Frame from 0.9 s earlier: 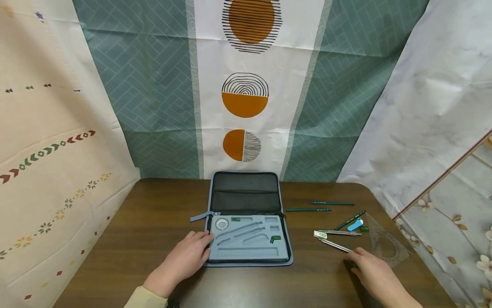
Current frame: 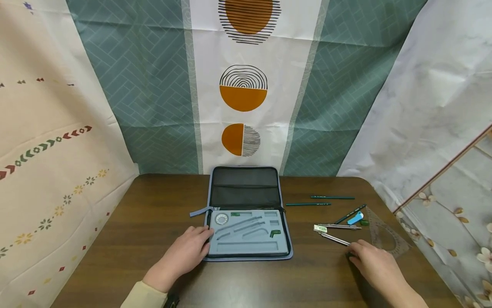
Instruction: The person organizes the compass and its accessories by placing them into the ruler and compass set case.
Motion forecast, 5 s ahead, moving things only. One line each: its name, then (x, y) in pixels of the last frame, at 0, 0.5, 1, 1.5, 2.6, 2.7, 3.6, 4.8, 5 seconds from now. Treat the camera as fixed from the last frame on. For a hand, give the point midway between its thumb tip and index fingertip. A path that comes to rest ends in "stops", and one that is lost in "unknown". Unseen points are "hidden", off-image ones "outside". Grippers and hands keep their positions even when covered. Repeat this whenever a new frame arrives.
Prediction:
small dark green compass accessory: hidden hidden (317, 236) (302, 230) (271, 215) (268, 214) (247, 214) stops
right hand: (346, 258) (335, 251) (313, 238) (298, 232) (268, 215) (266, 215) (246, 213) stops

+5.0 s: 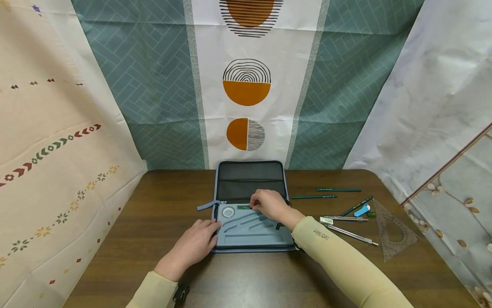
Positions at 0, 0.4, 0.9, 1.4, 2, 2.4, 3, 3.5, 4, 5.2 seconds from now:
green pencil: (314, 197) (314, 197) (314, 197) (314, 197) (314, 197) (308, 197) (310, 198) (311, 199) (311, 199) (293, 199)
right hand: (250, 209) (250, 209) (260, 208) (281, 202) (301, 200) (307, 200) (310, 200) (312, 200) (312, 201) (295, 202)

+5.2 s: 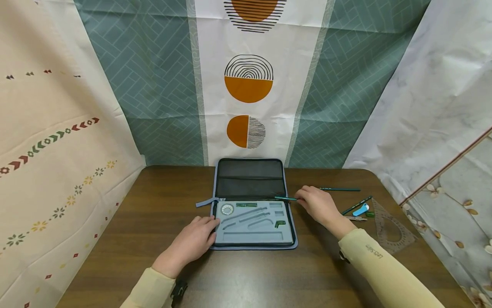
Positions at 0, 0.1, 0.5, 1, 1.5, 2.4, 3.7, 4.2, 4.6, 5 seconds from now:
green pencil: (298, 199) (295, 201) (286, 208) (273, 219) (260, 234) (253, 239) stops
right hand: (295, 200) (292, 202) (284, 209) (269, 220) (256, 234) (249, 240) (248, 241) (248, 241) (261, 226) (286, 207)

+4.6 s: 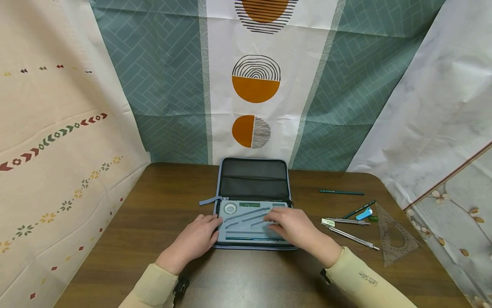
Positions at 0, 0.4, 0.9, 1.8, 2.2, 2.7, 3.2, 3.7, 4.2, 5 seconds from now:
right hand: (264, 226) (289, 208) (310, 203) (336, 199) (337, 197) stops

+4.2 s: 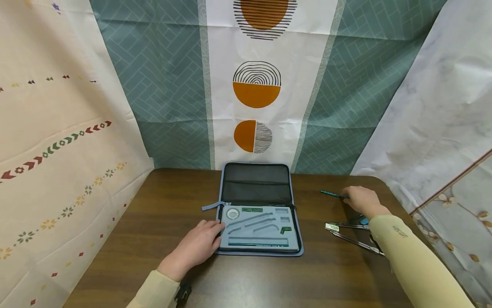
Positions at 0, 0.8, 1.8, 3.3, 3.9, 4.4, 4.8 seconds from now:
green pencil: (343, 197) (342, 197) (335, 196) (279, 221) (261, 236) (258, 238) (257, 240)
right hand: (342, 200) (344, 200) (333, 199) (278, 223) (260, 238) (256, 241) (256, 242)

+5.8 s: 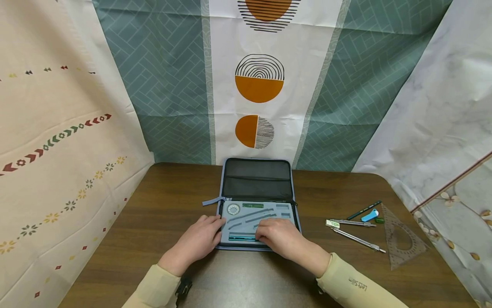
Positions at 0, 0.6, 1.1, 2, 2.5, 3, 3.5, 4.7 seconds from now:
right hand: (256, 241) (256, 240) (257, 241) (286, 222) (318, 209) (339, 203) (354, 201) (356, 208)

